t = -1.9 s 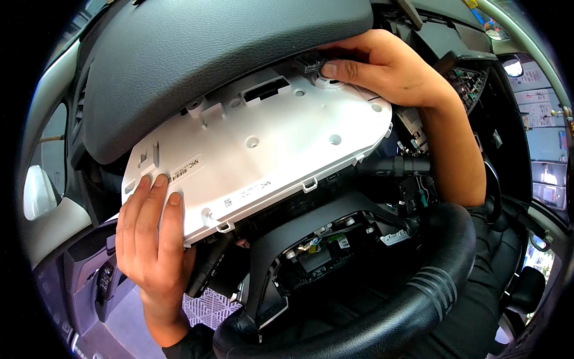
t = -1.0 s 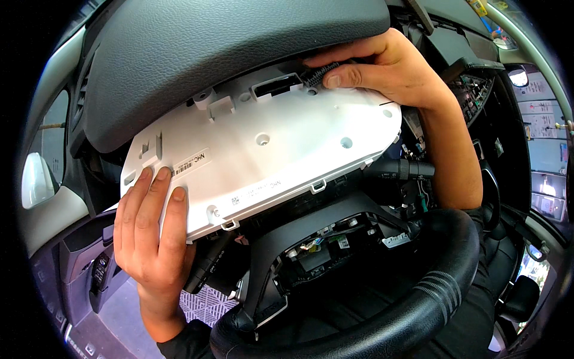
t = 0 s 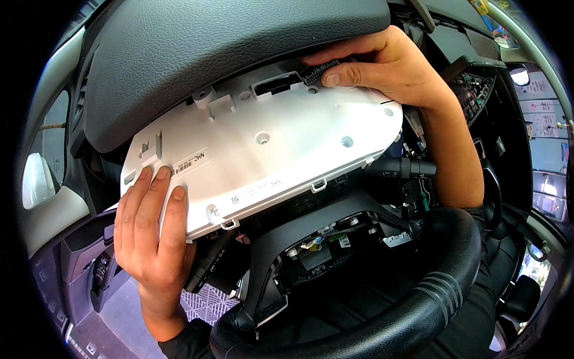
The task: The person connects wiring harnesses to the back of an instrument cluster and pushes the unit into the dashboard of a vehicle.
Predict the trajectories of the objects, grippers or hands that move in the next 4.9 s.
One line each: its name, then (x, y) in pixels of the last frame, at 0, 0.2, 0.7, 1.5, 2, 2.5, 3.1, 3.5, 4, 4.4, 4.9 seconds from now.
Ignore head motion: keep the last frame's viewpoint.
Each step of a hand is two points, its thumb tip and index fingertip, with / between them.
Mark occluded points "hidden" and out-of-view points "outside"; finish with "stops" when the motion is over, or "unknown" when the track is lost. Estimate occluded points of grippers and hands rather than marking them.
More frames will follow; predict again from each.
right hand: (329, 83)/(312, 65) (330, 84)/(316, 66) (333, 83)/(321, 60) (335, 87)/(326, 65) (335, 86)/(328, 64) (336, 86)/(329, 66) (337, 85)/(330, 66) (335, 82)/(326, 63) (331, 76)/(322, 57) stops

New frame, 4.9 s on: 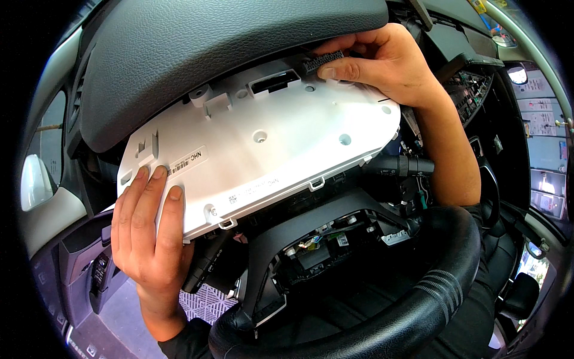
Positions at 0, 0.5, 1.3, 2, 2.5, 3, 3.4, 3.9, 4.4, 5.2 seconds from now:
white-backed instrument cluster: (260, 144) (260, 144) (260, 144) (261, 144) (260, 145) (259, 157) (257, 157) (252, 159) (229, 161) (211, 165)
black wiring harness connector: (323, 62) (323, 63) (324, 65) (325, 67) (325, 63) (309, 70) (296, 76) (279, 85) (277, 84) (279, 70)
left hand: (173, 209)/(175, 186) (175, 208)/(177, 185) (174, 207)/(177, 186) (172, 209)/(176, 186) (173, 210)/(176, 186) (186, 218)/(192, 201) (188, 219)/(193, 205) (184, 222)/(191, 203) (188, 210)/(191, 193) (187, 218)/(180, 175)
right hand: (330, 74)/(320, 55) (331, 77)/(321, 55) (331, 82)/(322, 60) (334, 82)/(325, 63) (328, 73)/(313, 47) (298, 74)/(290, 47) (288, 59)/(283, 60) (284, 86)/(278, 67) (289, 82)/(279, 62) (303, 68)/(278, 56)

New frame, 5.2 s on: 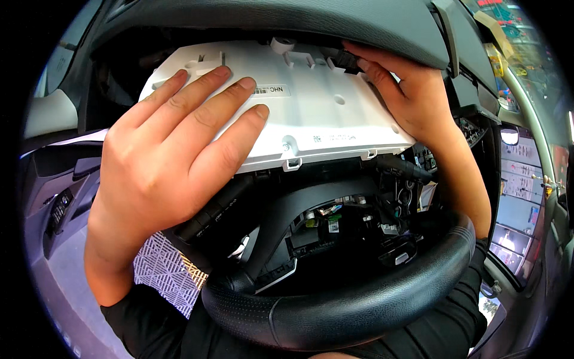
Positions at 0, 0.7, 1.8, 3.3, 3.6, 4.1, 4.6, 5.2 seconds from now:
white-backed instrument cluster: (283, 108) (304, 98) (307, 111) (310, 99) (286, 82) (280, 65) (280, 64) (290, 52)
left hand: (220, 155)/(250, 104) (196, 149)/(247, 74) (327, 45)/(317, 21) (153, 163)/(145, 62) (174, 103)/(130, 59) (198, 82)/(153, 60) (196, 95)/(158, 79) (162, 92)/(166, 63)
right hand: (364, 68)/(350, 49) (372, 71)/(354, 49) (379, 146)/(381, 92) (381, 125)/(406, 66) (384, 104)/(418, 51) (409, 87)/(417, 64) (415, 83)/(415, 65) (423, 70)/(423, 58)

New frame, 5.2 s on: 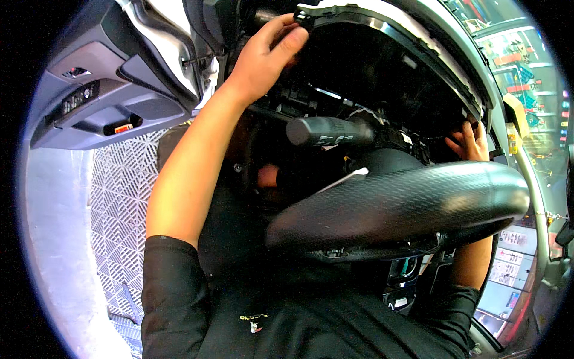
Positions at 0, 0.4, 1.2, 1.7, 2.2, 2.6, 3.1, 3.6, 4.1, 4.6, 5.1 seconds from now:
white-backed instrument cluster: (390, 70) (396, 70) (388, 76) (387, 75) (394, 74) (404, 73) (409, 69) (399, 79) (386, 75) (387, 78) (383, 74)
left hand: (306, 31)/(300, 21) (302, 38)/(306, 30) (310, 50)/(297, 32) (323, 58)/(307, 23) (342, 74)/(312, 26) (352, 62)/(305, 22) (273, 13)/(312, 29) (317, 52)/(308, 49) (324, 64)/(296, 47) (314, 56)/(294, 43) (310, 51)/(291, 32)
right hand: (466, 121)/(465, 115) (466, 125)/(470, 118) (452, 136)/(461, 125) (454, 138)/(467, 128) (463, 138)/(468, 131) (466, 140)/(474, 128) (470, 139)/(475, 133) (474, 135)/(483, 126) (465, 126)/(475, 114) (461, 126)/(467, 117) (465, 130)/(479, 116)

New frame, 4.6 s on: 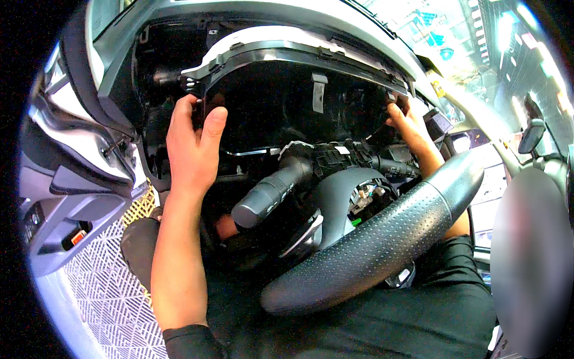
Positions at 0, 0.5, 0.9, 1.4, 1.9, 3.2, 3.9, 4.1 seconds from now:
white-backed instrument cluster: (300, 94) (296, 93) (273, 99) (258, 105) (256, 98) (262, 96) (259, 98) (260, 101)
left hand: (223, 108)/(199, 98) (218, 105)/(192, 89) (181, 137)/(156, 109) (165, 147)/(153, 140) (178, 129)/(170, 137) (194, 107)/(158, 96) (176, 106)/(151, 100) (163, 116)/(153, 106)
right hand: (387, 105)/(389, 92) (393, 107)/(401, 87) (377, 103)/(378, 85) (353, 69)/(352, 53) (354, 55)/(356, 40) (351, 45)/outside (367, 46)/(348, 1) (410, 103)/(404, 101)

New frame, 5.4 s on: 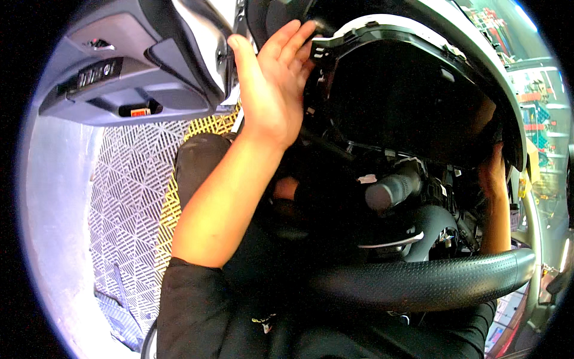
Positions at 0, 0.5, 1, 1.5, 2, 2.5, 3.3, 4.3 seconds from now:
white-backed instrument cluster: (408, 94) (415, 91) (408, 101) (405, 116) (415, 102) (437, 95) (468, 95) (417, 107)
left hand: (229, 39)/(300, 23) (232, 31)/(308, 18) (378, 89)/(328, 38) (357, 108)/(314, 41) (342, 42)/(345, 27) outside (207, 15)/(235, 6) (357, 72)/(349, 56)
right hand: (493, 140)/(486, 130) (505, 131)/(496, 120) (501, 131)/(493, 121) (486, 167)/(491, 137) (488, 157)/(488, 142) (491, 151)/(494, 134) (513, 159)/(496, 140) (498, 165)/(489, 140)

